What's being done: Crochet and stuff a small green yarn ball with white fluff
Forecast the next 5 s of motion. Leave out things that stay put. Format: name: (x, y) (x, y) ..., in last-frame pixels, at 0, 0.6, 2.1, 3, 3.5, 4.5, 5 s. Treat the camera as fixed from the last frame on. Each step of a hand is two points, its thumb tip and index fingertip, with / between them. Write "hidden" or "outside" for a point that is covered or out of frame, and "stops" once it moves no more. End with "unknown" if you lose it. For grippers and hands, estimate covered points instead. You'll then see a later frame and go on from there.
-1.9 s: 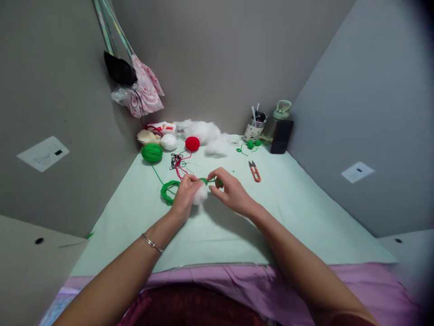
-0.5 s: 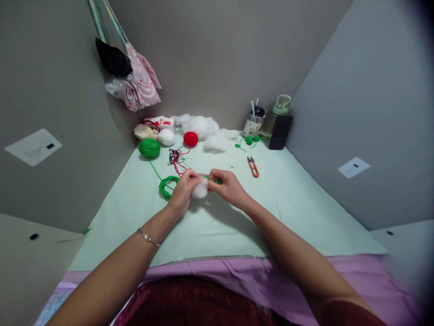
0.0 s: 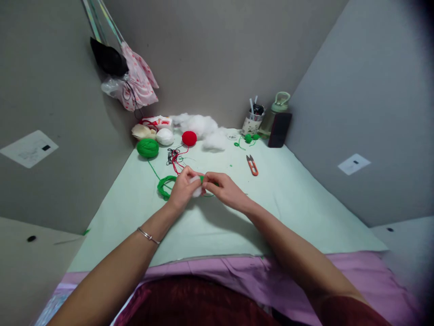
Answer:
right hand: (206, 184)/(205, 190) (208, 179)/(212, 184) (207, 180)/(212, 186) (206, 178)/(213, 185) (202, 182)/(204, 189) (206, 181)/(215, 186) (203, 184)/(208, 191)

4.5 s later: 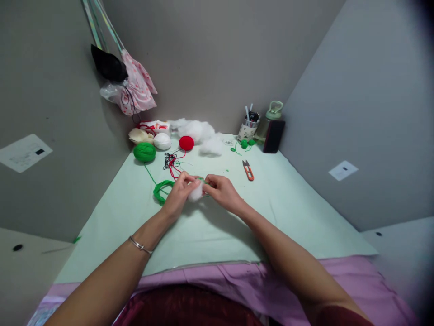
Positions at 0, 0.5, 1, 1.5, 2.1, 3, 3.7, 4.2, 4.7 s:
right hand: (203, 186)/(211, 192) (199, 190)/(205, 197) (203, 182)/(209, 189) (200, 190)/(203, 195) (203, 188)/(205, 193) (199, 190)/(203, 198) (205, 186)/(203, 181) (204, 185)/(206, 192) (200, 194)/(201, 198)

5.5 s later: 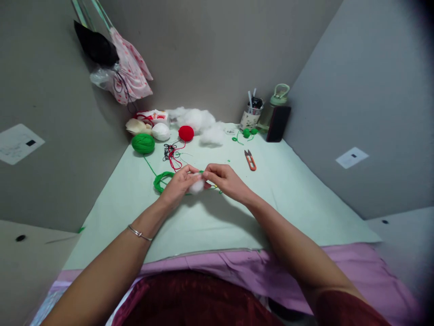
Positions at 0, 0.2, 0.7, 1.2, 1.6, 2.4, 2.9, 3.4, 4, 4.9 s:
left hand: (205, 175)/(197, 174) (203, 175)/(196, 174) (194, 164)/(197, 165) (200, 173)/(193, 167) (198, 170)/(193, 167) (196, 167)/(195, 167) (204, 174)/(199, 168) (202, 170)/(194, 170) (198, 173)/(191, 171) (196, 171)/(192, 169)
right hand: (203, 174)/(207, 183) (200, 179)/(205, 187) (203, 172)/(207, 181) (201, 178)/(205, 186) (201, 176)/(207, 182) (203, 174)/(208, 181) (202, 177)/(202, 183) (204, 176)/(206, 181) (198, 183)/(200, 186) (200, 180)/(198, 185)

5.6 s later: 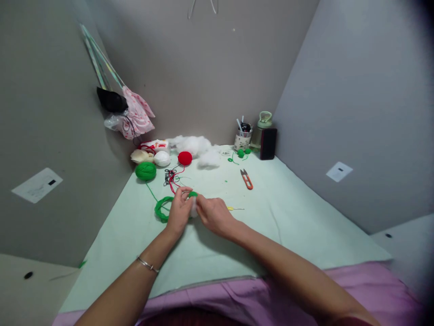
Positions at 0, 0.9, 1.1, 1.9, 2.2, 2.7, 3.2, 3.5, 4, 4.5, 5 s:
right hand: (199, 207)/(195, 205) (196, 208)/(191, 206) (196, 205)/(196, 209) (202, 199)/(204, 204) (202, 201)/(202, 205) (200, 201)/(203, 205) (198, 203)/(198, 208) (199, 196)/(206, 201) (200, 201)/(205, 206) stops

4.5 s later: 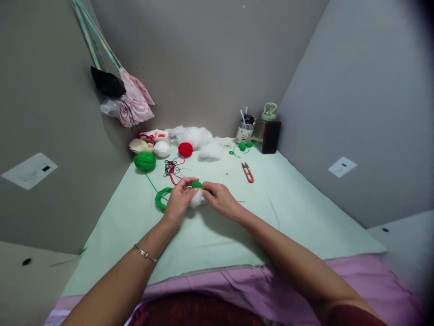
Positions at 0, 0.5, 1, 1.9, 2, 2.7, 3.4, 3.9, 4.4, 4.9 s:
yellow-handled crochet hook: (232, 201) (232, 201) (232, 201) (232, 201) (232, 201) (232, 201) (217, 192) (212, 203) (214, 200) (216, 200)
left hand: (200, 188)/(197, 181) (200, 189)/(195, 183) (198, 189)/(195, 183) (193, 180)/(196, 177) (197, 182)/(199, 175) (194, 184)/(189, 177) unknown
right hand: (203, 192)/(208, 198) (202, 191)/(207, 196) (201, 192)/(205, 197) (200, 188)/(205, 194) (203, 188)/(205, 193) (199, 195)/(191, 192) (217, 192)/(215, 195) (202, 195)/(195, 200) (203, 193)/(198, 199) (203, 192)/(199, 198)

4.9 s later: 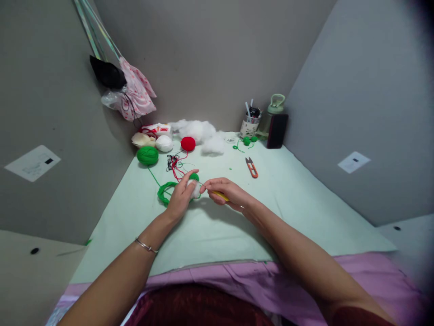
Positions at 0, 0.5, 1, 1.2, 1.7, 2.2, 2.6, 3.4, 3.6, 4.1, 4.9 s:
small green crochet piece with white fluff: (195, 184) (196, 184) (195, 184) (198, 184) (195, 184) (196, 183) (195, 184) (186, 178) (193, 181) (198, 183) (204, 186)
yellow-handled crochet hook: (219, 195) (219, 193) (211, 197) (219, 186) (217, 195) (215, 196) (199, 197) (219, 188) (210, 173) stops
left hand: (197, 181)/(198, 171) (197, 182)/(199, 172) (195, 180)/(197, 181) (197, 182)/(198, 178) (194, 180)/(196, 172) (197, 180)/(197, 181) (195, 182)/(196, 183) (184, 173)/(188, 165) (192, 177)/(194, 169) (195, 180)/(197, 171) (202, 182)/(203, 175)
right hand: (206, 187)/(202, 193) (205, 186)/(202, 192) (202, 188)/(201, 193) (208, 180)/(206, 185) (205, 187)/(204, 193) (203, 186)/(202, 192) (198, 200)/(199, 205) (216, 187)/(212, 187) (206, 186)/(202, 177) (213, 174)/(218, 183) (207, 185)/(212, 191)

